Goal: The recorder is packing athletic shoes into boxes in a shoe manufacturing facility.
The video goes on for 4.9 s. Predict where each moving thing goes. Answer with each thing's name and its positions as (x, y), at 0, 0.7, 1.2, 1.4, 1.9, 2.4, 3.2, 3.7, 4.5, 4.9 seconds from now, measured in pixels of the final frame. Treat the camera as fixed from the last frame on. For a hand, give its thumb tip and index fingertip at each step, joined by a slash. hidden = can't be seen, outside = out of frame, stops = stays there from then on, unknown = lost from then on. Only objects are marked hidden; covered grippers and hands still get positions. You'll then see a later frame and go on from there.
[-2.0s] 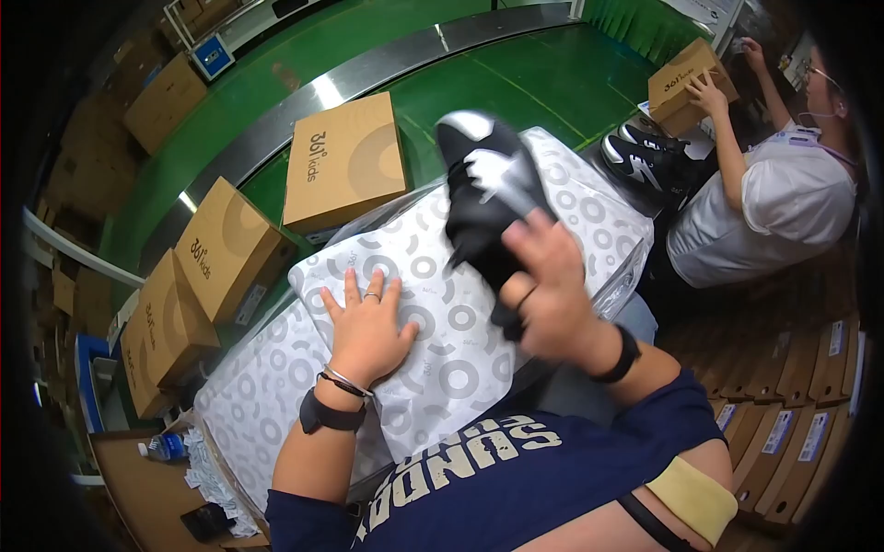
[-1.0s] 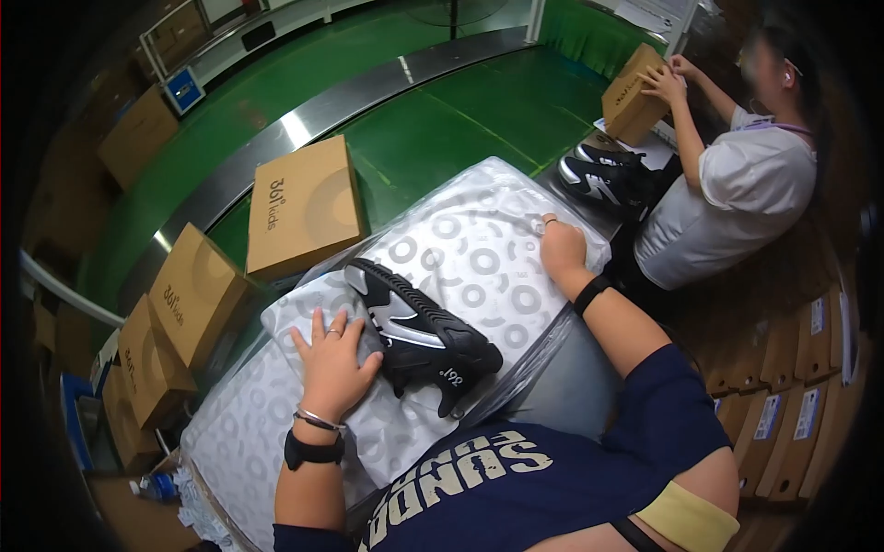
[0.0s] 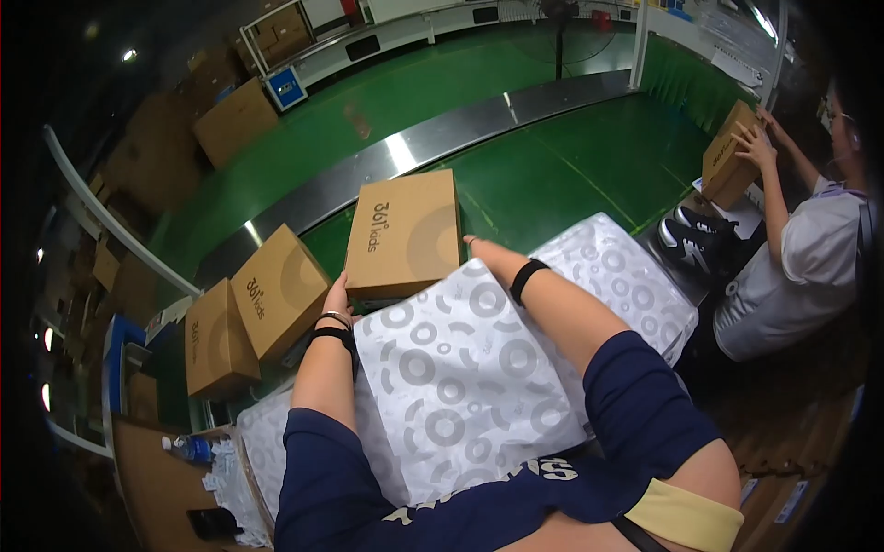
patterned tissue paper sheet: (463, 379) (463, 379) (410, 328) (375, 255) (393, 262) (393, 262) (393, 262) (393, 262) hidden hidden
brown 361 kids shoebox: (405, 235) (407, 242) (407, 242) (407, 242) (407, 242) (407, 242) (407, 242) (392, 233) (378, 264) (387, 245)
brown 361 kids shoebox: (732, 155) (732, 155) (732, 155) (732, 155) (732, 155) (732, 155) (732, 155) (732, 155) (601, 152) (544, 147)
left hand: (349, 265)/(347, 280) (355, 320)/(346, 311) (376, 383)/(361, 341) (333, 272)/(346, 267) (257, 368)/(255, 365) (238, 358)/(239, 361) (191, 436)/(188, 425) (329, 251)/(348, 271) (345, 299)/(320, 282) (476, 277)/(471, 243)
right hand: (453, 266)/(463, 239) (510, 231)/(520, 234) (490, 361)/(473, 318) (419, 240)/(418, 241) (501, 318)/(483, 283) (517, 323)/(503, 282) (513, 312)/(507, 268) (478, 279)/(451, 235) (640, 163)/(644, 169) (572, 155)/(575, 163)

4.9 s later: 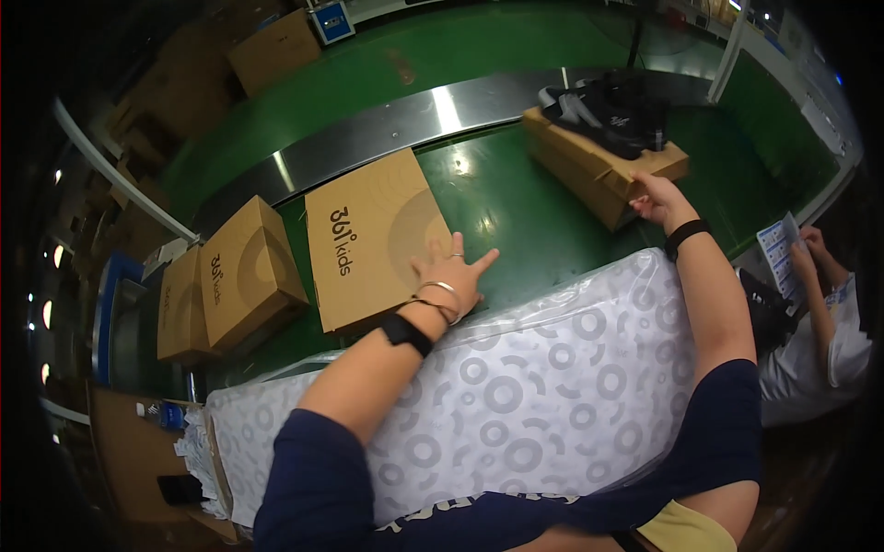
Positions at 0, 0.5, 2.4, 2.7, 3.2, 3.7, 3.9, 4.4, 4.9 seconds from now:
brown 361 kids shoebox: (380, 241) (313, 242) (285, 261) stops
brown 361 kids shoebox: (601, 166) (478, 213) stops
black and silver sneaker: (597, 121) (597, 121) (597, 121) (597, 121) (465, 169) (410, 415) (414, 433) (444, 417) (439, 424)
left hand: (479, 298)/(482, 255) (380, 290)/(368, 261) (547, 407)/(554, 382) (530, 401)/(531, 359) (453, 456)/(443, 414) (402, 479)/(399, 425) (344, 467)/(351, 451) (281, 483)/(259, 475) (276, 479)/(262, 465)
right hand: (630, 171)/(631, 179) (666, 219)/(677, 194) (492, 263)/(485, 257) (422, 324)/(410, 326) (479, 177)/(477, 158) outside/(437, 408) (401, 381)/(403, 345) (440, 366)/(441, 348) (436, 368)/(438, 350)

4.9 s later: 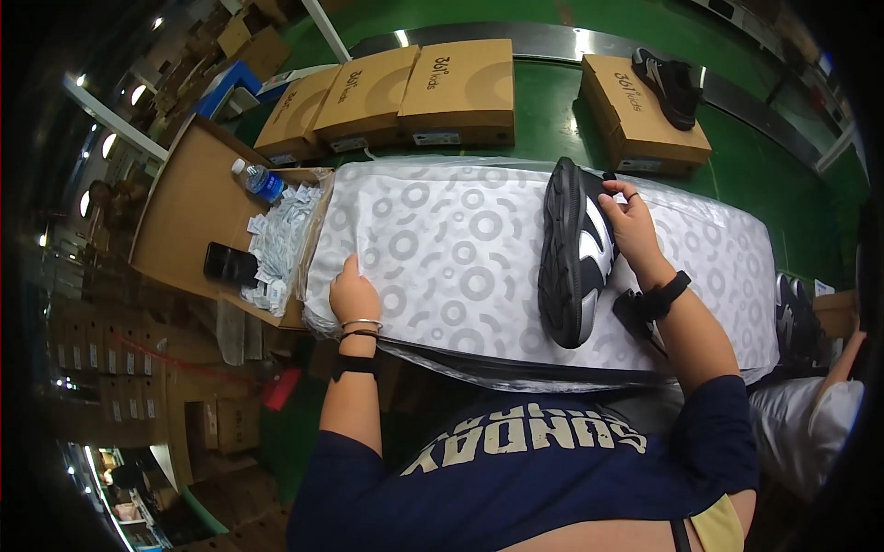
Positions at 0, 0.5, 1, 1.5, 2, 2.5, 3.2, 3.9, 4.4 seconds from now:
black and silver sneaker: (667, 87) (667, 87) (667, 87) (667, 87) (667, 87) (667, 87) (738, 242) (681, 260) (685, 272)
patterned tissue paper sheet: (470, 262) (475, 257) (466, 252) (610, 239) (598, 276) (586, 236) (613, 231) (617, 251) (632, 269)
left hand: (360, 274)/(354, 255) (353, 272)/(325, 267) (349, 241)/(345, 235) (656, 252)/(673, 221) (615, 279)/(615, 256) (673, 297)/(688, 242) (701, 345)/(711, 340) (616, 282)/(629, 247) (618, 283)/(627, 241)
right hand: (600, 196)/(601, 188) (652, 215)/(655, 197) (669, 218)/(668, 213) (687, 248)/(693, 232) (665, 248)/(678, 204) (664, 113)/(707, 92) (755, 266)/(759, 245) (645, 354)/(647, 345) (755, 331)/(763, 322)

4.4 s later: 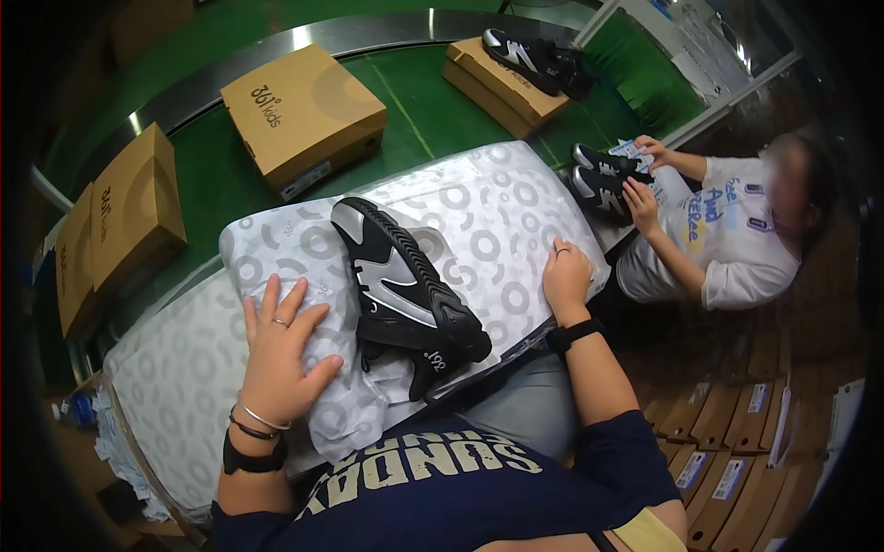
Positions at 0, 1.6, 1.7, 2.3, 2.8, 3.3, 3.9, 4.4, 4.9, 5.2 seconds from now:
brown 361 kids shoebox: (304, 117) (304, 117) (304, 117) (299, 121) (317, 125) (317, 125) (317, 125) (317, 125) (303, 134) (256, 150)
black and silver sneaker: (407, 297) hidden hidden hidden hidden (324, 166) hidden hidden hidden hidden
patterned tissue paper sheet: (373, 290) (356, 292) (356, 292) (356, 292) (365, 275) (286, 91) (281, 125) (281, 125) (281, 125) hidden
small white desiccant packet: hidden hidden hidden hidden hidden hidden hidden (99, 448) (304, 134) hidden
left hand: (336, 365)/(321, 313) (239, 213)/(227, 180) (244, 199)/(232, 174) (226, 145)/(251, 151) (319, 338)/(266, 272) (229, 114)/(243, 106) (92, 359)/(91, 360) (105, 430)/(108, 434) (225, 163)/(199, 178) (223, 178)/(195, 184)
right hand: (554, 255)/(560, 240) (405, 116)/(412, 85) (395, 114)/(402, 82) (356, 105)/(391, 81) (454, 288)/(442, 235) (346, 102)/(336, 93) (392, 244)/(378, 193) (395, 240)/(382, 181) (389, 158)/(412, 138) (347, 174)/(339, 133)

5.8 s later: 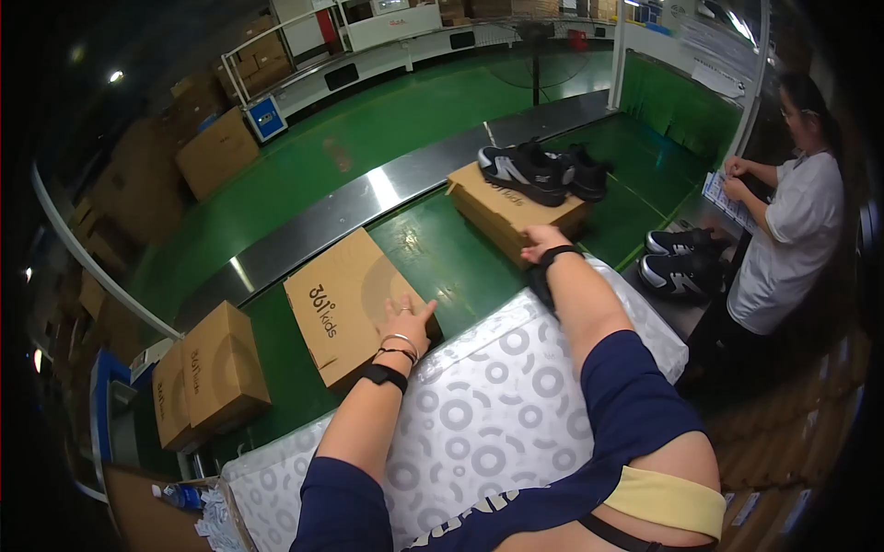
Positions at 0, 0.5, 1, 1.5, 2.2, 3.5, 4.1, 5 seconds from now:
brown 361 kids shoebox: (356, 304) (273, 324) (243, 351) stops
brown 361 kids shoebox: (514, 211) (340, 317) stops
black and silver sneaker with round tag: (522, 174) (522, 174) (376, 267) (379, 283) (327, 370) (368, 483) hidden hidden
black and silver sneaker: (577, 171) (456, 252) (446, 259) (428, 263) (397, 259) (397, 259) (397, 259) (449, 381)
patterned tissue paper sheet: hidden hidden hidden hidden (435, 450) (343, 497) (432, 444) (435, 453)
left hand: (422, 338)/(429, 301) (326, 353)/(309, 327) (402, 281)/(386, 265) (381, 262)/(375, 248) (340, 396)/(317, 371) (286, 546)/(265, 540) (416, 498)/(413, 443) (497, 451)/(500, 398)
right hand: (519, 231)/(545, 233) (452, 250)/(445, 231) (438, 227)/(436, 225) (419, 232)/(410, 231) (317, 302)/(317, 278) (366, 404)/(377, 380) (474, 394)/(478, 367) (465, 385)/(459, 361)

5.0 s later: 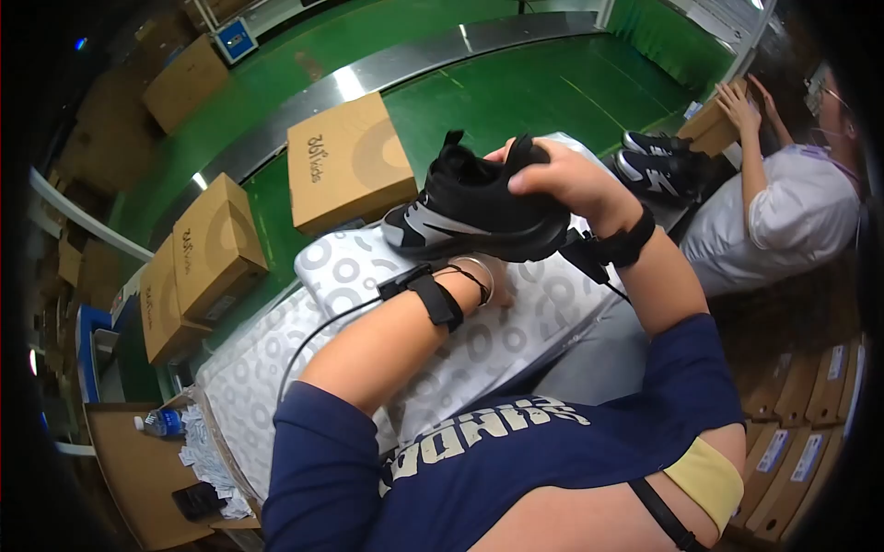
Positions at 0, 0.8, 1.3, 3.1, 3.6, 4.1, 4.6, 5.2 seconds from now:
black and silver sneaker: (477, 210) (483, 284) (483, 284) hidden hidden (404, 188) hidden hidden
patterned tissue paper sheet: (442, 317) (489, 259) (494, 255) (448, 273) (447, 279) (357, 157) (376, 159) (376, 159)
left hand: (514, 300)/(514, 247) (414, 343)/(404, 300) (418, 338)/(406, 296) (308, 211)/(331, 226) (415, 334)/(369, 291) (317, 174)/(300, 165) (175, 339)/(181, 344) (205, 456)/(201, 455)
right hand: (511, 186)/(500, 172) (608, 224)/(616, 212) (618, 227)/(619, 219) (473, 148)/(460, 161) (510, 285)/(501, 239) (389, 140)/(393, 129) (502, 219)/(490, 192) (510, 226)/(498, 195)

